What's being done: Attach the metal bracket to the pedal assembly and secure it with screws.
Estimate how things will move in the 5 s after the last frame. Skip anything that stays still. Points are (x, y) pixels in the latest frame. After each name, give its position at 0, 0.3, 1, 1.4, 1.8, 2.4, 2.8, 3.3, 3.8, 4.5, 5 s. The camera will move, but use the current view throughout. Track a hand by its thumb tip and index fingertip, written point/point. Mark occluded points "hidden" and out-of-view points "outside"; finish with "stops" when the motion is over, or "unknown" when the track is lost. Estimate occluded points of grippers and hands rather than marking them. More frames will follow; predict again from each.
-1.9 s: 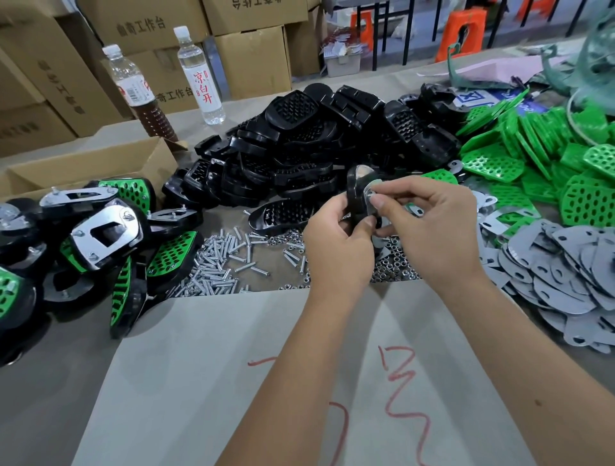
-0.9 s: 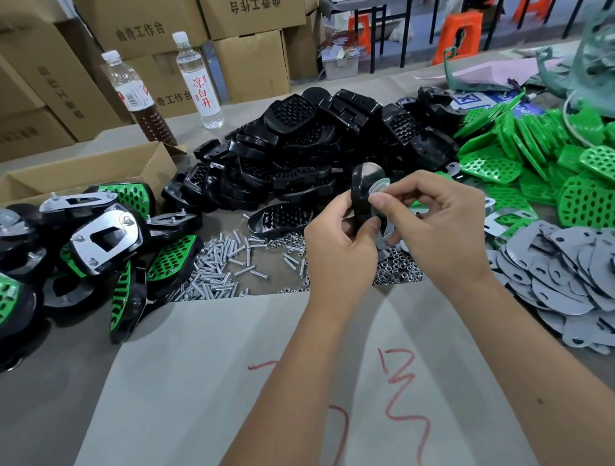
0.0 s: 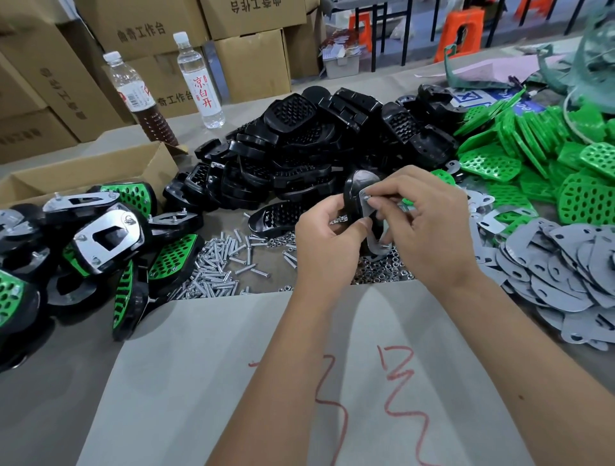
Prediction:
black pedal with silver metal bracket: (363, 207) (365, 206) (364, 209) (364, 217) (365, 238) (361, 241) (361, 242) (361, 243) (362, 242) (359, 232) (358, 232)
left hand: (363, 223)/(369, 204) (365, 222)/(372, 202) (361, 222)/(367, 201) (357, 216)/(363, 206) (360, 212)/(368, 227) (357, 214)/(369, 226) (357, 217)/(371, 222) (359, 218)/(372, 224) (359, 217)/(371, 220) (344, 213)/(354, 216) (342, 215)/(351, 216)
right hand: (378, 195)/(369, 198) (378, 194)/(374, 200) (379, 197)/(370, 199) (389, 192)/(383, 188) (374, 202)/(370, 194) (365, 215)/(367, 209) (365, 215)/(366, 208) (364, 214)/(362, 205) (367, 213)/(368, 203) (383, 185)/(366, 193) (379, 184)/(366, 203)

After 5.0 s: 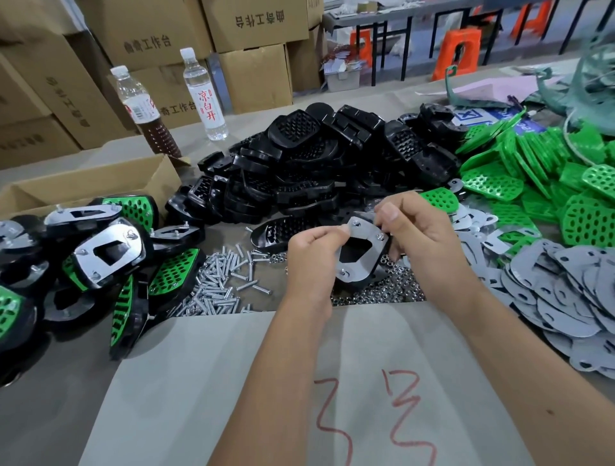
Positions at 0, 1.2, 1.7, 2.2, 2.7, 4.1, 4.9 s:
black pedal with silver metal bracket: (361, 251) (371, 246) (375, 236) (373, 231) (375, 232) (278, 204) (308, 216)
left hand: (345, 233)/(354, 234) (368, 232)/(371, 226) (375, 238)/(371, 219) (379, 232)/(371, 224) (380, 235)/(372, 227) (275, 219)/(272, 215) (316, 230)/(302, 216)
right hand: (384, 205)/(370, 223) (378, 217)/(383, 225) (390, 207)/(393, 220) (388, 214)/(385, 218) (390, 210)/(391, 226) (340, 271)/(333, 267) (349, 247)/(355, 252)

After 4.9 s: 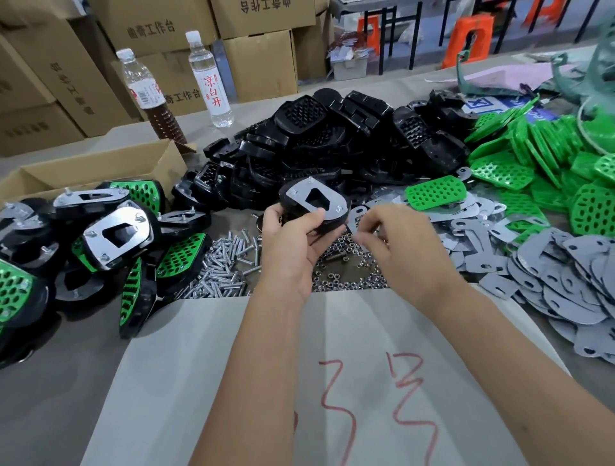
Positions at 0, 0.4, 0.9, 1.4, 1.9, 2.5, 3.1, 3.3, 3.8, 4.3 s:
black pedal with silver metal bracket: (314, 202) (341, 203) (344, 204) (349, 207) (338, 205) (344, 208) (348, 209) (346, 205) (346, 195) (349, 198)
left hand: (323, 215)/(308, 201) (349, 222)/(331, 204) (351, 226)/(337, 206) (353, 229)/(342, 208) (341, 223)/(334, 208) (344, 225)/(334, 210) (353, 226)/(342, 211) (354, 222)/(337, 206) (361, 219)/(340, 197) (357, 223)/(343, 198)
right hand: (355, 233)/(362, 238) (370, 218)/(369, 216) (367, 224)/(368, 227) (363, 230)/(371, 231) (387, 200)/(415, 241) (397, 196)/(386, 188) (372, 221)/(379, 204) (370, 222)/(379, 208) (374, 218)/(385, 232) (368, 222)/(381, 238)

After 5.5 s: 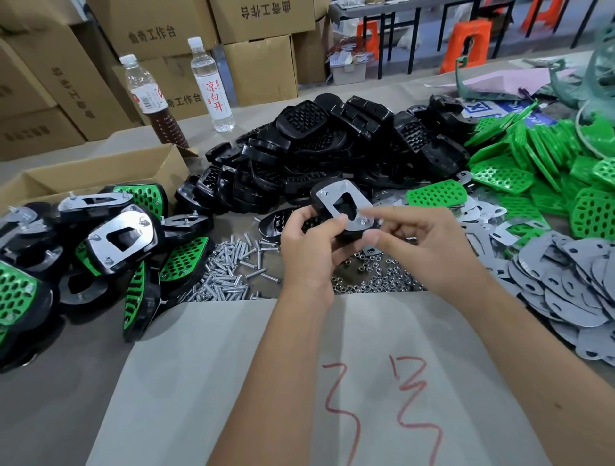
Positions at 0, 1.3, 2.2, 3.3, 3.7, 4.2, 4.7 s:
black pedal with silver metal bracket: (342, 207) (356, 204) (350, 206) (348, 208) (346, 209) (345, 208) (353, 206)
left hand: (344, 222)/(335, 211) (369, 221)/(346, 201) (359, 223)/(342, 202) (356, 221)/(338, 201) (357, 222)/(338, 204) (356, 220)/(337, 205) (360, 221)/(343, 204)
right hand: (367, 236)/(362, 217) (375, 224)/(378, 223) (369, 232)/(369, 231) (384, 220)/(381, 226) (378, 225)/(372, 226) (376, 228)/(365, 226) (366, 227)/(371, 218)

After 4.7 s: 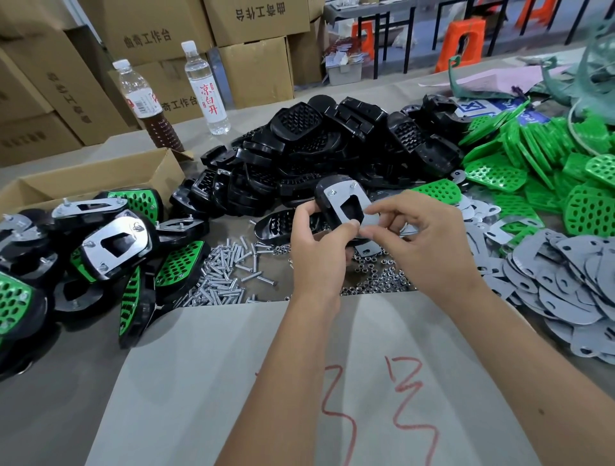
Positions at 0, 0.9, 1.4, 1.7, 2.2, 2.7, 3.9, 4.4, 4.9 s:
black pedal with silver metal bracket: (347, 208) (341, 207) (341, 203) (337, 199) (334, 202) (338, 204) (320, 213) (334, 202) (343, 199)
left hand: (355, 222)/(338, 206) (349, 220)/(331, 208) (351, 221)/(331, 203) (349, 220)/(327, 198) (348, 223)/(326, 199) (351, 229)/(335, 201) (316, 220)/(320, 223) (335, 216)/(333, 217) (348, 221)/(334, 208)
right hand: (361, 228)/(365, 219) (369, 223)/(363, 217) (366, 220)/(376, 230) (363, 218)/(379, 235) (362, 225)/(374, 237) (366, 238)/(359, 238) (361, 233)/(360, 236) (379, 195)/(360, 212) (358, 218)/(362, 228)

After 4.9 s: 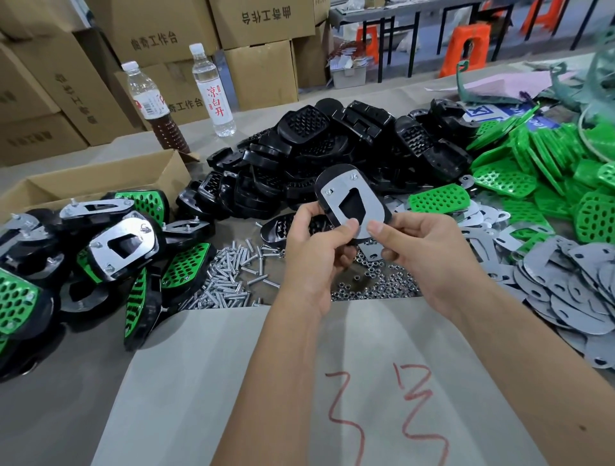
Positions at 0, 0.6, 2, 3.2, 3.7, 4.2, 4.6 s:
black pedal with silver metal bracket: (352, 203) (360, 229) (342, 212) (347, 220) stops
left hand: (356, 225)/(342, 212) (365, 231)/(361, 236) (364, 226)/(345, 218) (363, 238)/(345, 229) (368, 237)/(346, 231) (362, 239)/(345, 231) (360, 238)/(347, 227)
right hand: (366, 223)/(370, 232) (368, 215)/(388, 226) (373, 227)/(373, 216) (377, 235)/(373, 230) (378, 234)/(370, 231) (380, 237)/(367, 236) (379, 240)/(369, 236)

